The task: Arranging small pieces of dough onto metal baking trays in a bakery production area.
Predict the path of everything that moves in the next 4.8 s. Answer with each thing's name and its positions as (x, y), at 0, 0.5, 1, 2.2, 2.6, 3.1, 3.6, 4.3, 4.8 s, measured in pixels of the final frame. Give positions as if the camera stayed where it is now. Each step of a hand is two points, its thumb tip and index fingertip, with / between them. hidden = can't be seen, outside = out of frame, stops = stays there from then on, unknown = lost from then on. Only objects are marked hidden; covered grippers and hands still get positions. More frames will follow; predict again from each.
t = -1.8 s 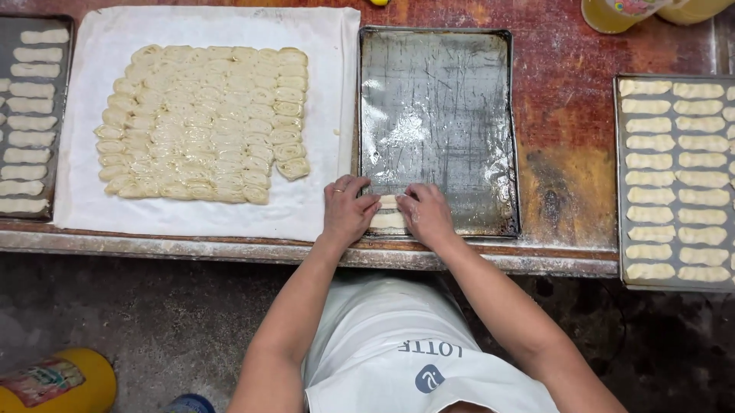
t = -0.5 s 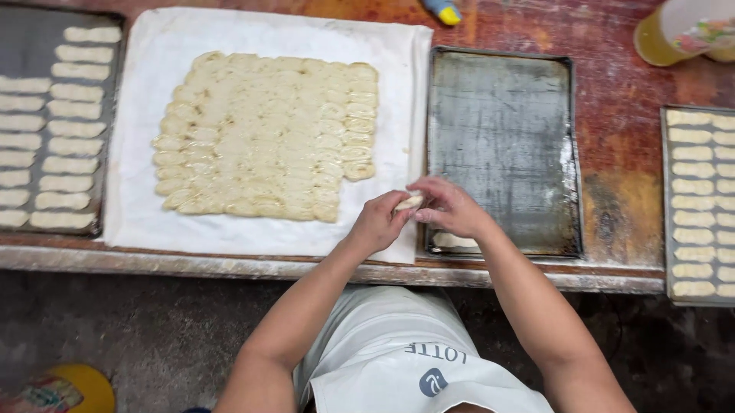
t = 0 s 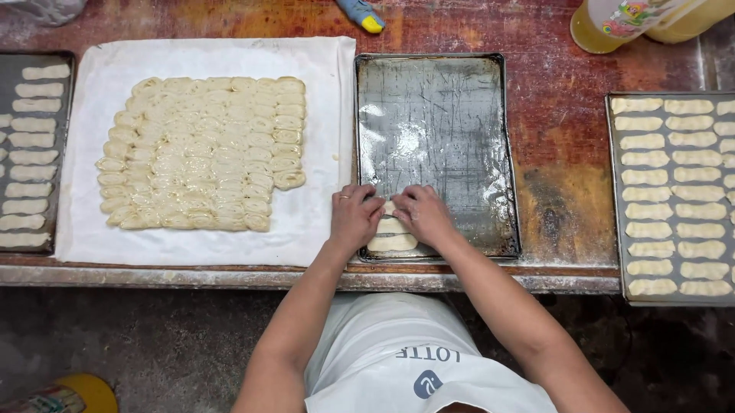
pale dough strip: (288, 180) (288, 180) (292, 180) (387, 191) stops
pale dough strip: hidden hidden hidden (287, 167) (287, 167) (286, 168) (310, 178) (384, 170) (381, 166)
left hand: (383, 210)/(383, 204) (401, 238)/(387, 208) (296, 190)/(293, 178) (384, 193)/(382, 189) (400, 217)/(385, 188) (292, 181)/(289, 167) (318, 186)/(319, 178) (378, 173)/(375, 169) (390, 195)/(379, 167)
right hand: (394, 213)/(394, 203) (391, 245)/(392, 208) (317, 183)/(308, 172) (397, 200)/(395, 195) (388, 221)/(390, 187) (310, 172)/(301, 162) (316, 195)/(313, 168) (394, 176)/(397, 174) (378, 197)/(389, 168)

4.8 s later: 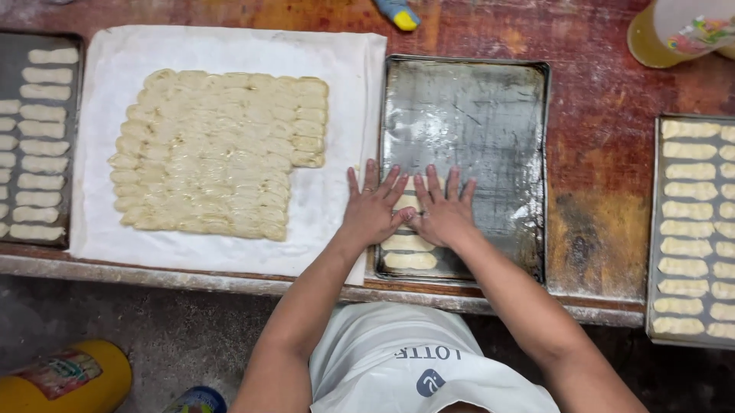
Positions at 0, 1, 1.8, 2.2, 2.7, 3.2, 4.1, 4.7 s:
pale dough strip: (307, 159) (389, 157) (411, 162) stops
pale dough strip: hidden (310, 145) (310, 145) (308, 142) (326, 168) (417, 146) (409, 139) (409, 139)
pale dough strip: hidden hidden hidden hidden (312, 131) (312, 131) (309, 125) (379, 132)
left hand: (416, 211)/(406, 178) (385, 164)/(384, 142) (428, 191)/(414, 162) (333, 160)/(328, 146) (325, 175)/(325, 167) (411, 146)/(411, 142) (312, 142)/(313, 133) (384, 140)/(381, 118)
right hand: (404, 213)/(417, 180) (396, 160)/(398, 147) (411, 192)/(419, 162) (372, 163)/(370, 140) (332, 160)/(326, 135) (426, 147)/(427, 141) (321, 132)/(321, 122) (391, 136)/(390, 127)

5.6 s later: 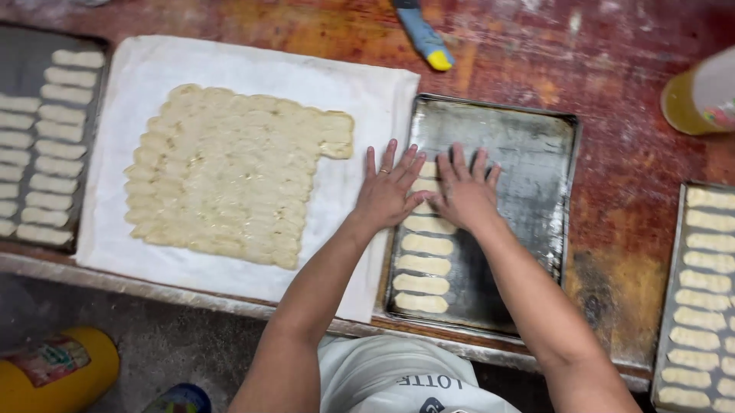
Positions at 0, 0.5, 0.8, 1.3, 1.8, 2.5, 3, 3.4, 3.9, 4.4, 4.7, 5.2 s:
pale dough strip: (335, 149) (337, 177) (375, 173) (443, 149) (435, 151) stops
pale dough strip: hidden hidden (338, 136) (338, 136) (338, 136) (349, 171) (436, 142) (436, 138) stops
pale dough strip: hidden hidden (337, 122) (337, 122) (337, 122) (337, 122) (337, 122) (337, 122) (338, 121) (380, 109) (417, 147) (441, 116)
left hand: (430, 195)/(423, 156) (335, 185)/(336, 187) (375, 172)/(379, 164) (434, 151)/(435, 142) (432, 175)/(424, 139) (348, 178)/(349, 171) (430, 143)/(432, 134) (446, 142)/(441, 118) (378, 144)/(374, 125) (373, 116)/(373, 110) (413, 152)/(417, 134) (434, 117)/(433, 110)
right hand: (429, 196)/(442, 157) (353, 147)/(346, 143) (375, 179)/(375, 153) (455, 152)/(456, 147) (426, 178)/(442, 142) (364, 125)/(354, 118) (452, 139)/(449, 134) (429, 150)/(436, 125) (413, 146)/(424, 113) (395, 123)/(389, 102) (429, 152)/(427, 141) (453, 118)/(456, 116)

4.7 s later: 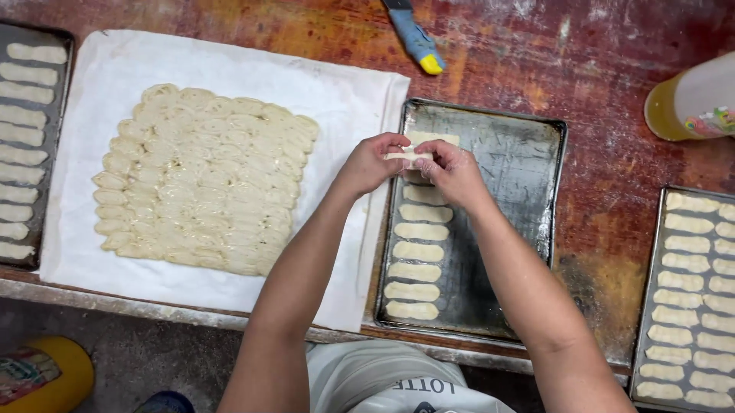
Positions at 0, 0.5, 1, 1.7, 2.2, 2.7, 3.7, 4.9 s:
pale dough strip: (409, 157) (432, 126) stops
pale dough strip: hidden hidden hidden (266, 277) (334, 317) (465, 326) (468, 337) (468, 337)
pale dough strip: hidden hidden hidden hidden hidden (281, 284) (281, 284) (403, 295)
left hand: (405, 162)/(409, 143) (425, 125)/(424, 118) (439, 146)/(428, 113) (260, 290)/(265, 277) (345, 311)/(344, 298) (451, 320)/(457, 305) (473, 371)/(458, 324) (402, 291)/(404, 273)
right hand: (421, 162)/(419, 151) (445, 126)/(447, 124) (427, 151)/(439, 120) (292, 264)/(288, 252) (331, 323)/(330, 293) (472, 323)/(471, 308) (459, 364)/(465, 323) (404, 301)/(406, 285)

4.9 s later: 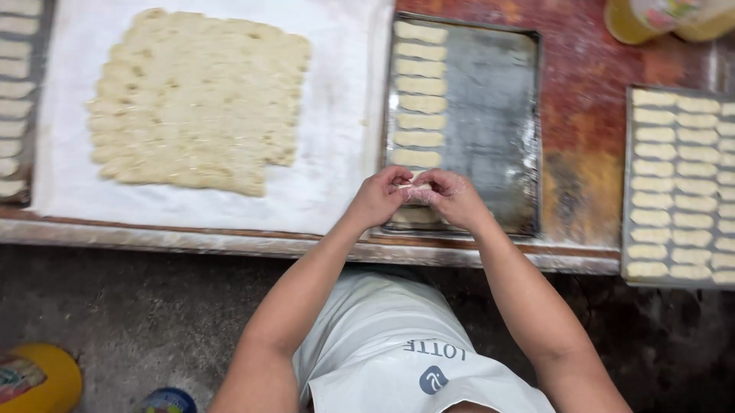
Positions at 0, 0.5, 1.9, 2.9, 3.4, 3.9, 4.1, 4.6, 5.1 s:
pale dough strip: (413, 186) (464, 200) (475, 201) stops
pale dough strip: (279, 157) (279, 157) (308, 183) (473, 184) stops
pale dough strip: hidden hidden hidden (308, 144) (317, 152) (324, 158) (413, 152) (475, 168) (470, 170)
left hand: (410, 191)/(410, 175) (459, 202)/(456, 197) (307, 187)/(307, 185) (488, 215)/(470, 183) (310, 165)/(308, 153) (331, 162)/(334, 154) (412, 163)/(411, 141) (478, 173)/(471, 156) (473, 196)/(465, 157)
right hand: (415, 193)/(414, 181) (467, 204)/(466, 199) (302, 151)/(291, 144) (476, 216)/(476, 188) (377, 174)/(372, 154) (330, 156)/(323, 137) (421, 156)/(419, 147) (480, 178)/(477, 159) (469, 193)/(475, 156)

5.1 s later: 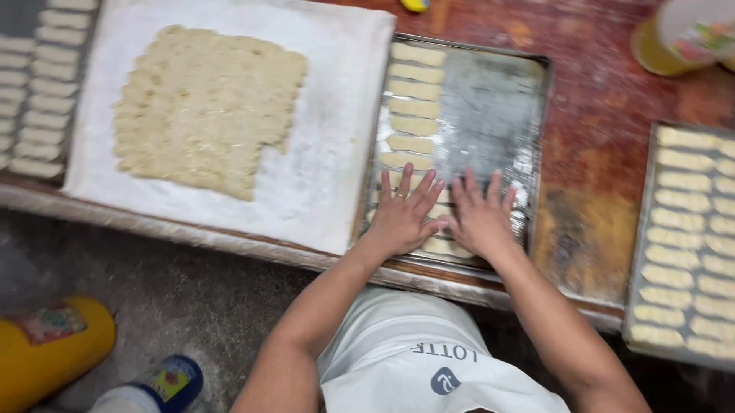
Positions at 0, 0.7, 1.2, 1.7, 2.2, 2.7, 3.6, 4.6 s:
pale dough strip: (273, 140) (295, 167) (454, 174) (453, 177) (460, 178) stops
pale dough strip: hidden hidden (277, 131) (277, 131) (277, 131) (273, 123) (463, 158) (454, 152)
left hand: (445, 225)/(442, 183) (291, 173)/(291, 167) (449, 176)/(450, 171) (446, 177)/(443, 174) (468, 210)/(454, 178) (274, 136)/(275, 132) (456, 161)/(457, 155) (314, 135)/(308, 121)
right hand: (443, 221)/(457, 182) (300, 131)/(293, 122) (460, 170)/(461, 167) (464, 183)/(462, 180) (451, 209)/(465, 181) (296, 132)/(288, 122) (467, 157)/(466, 151) (361, 144)/(362, 124)

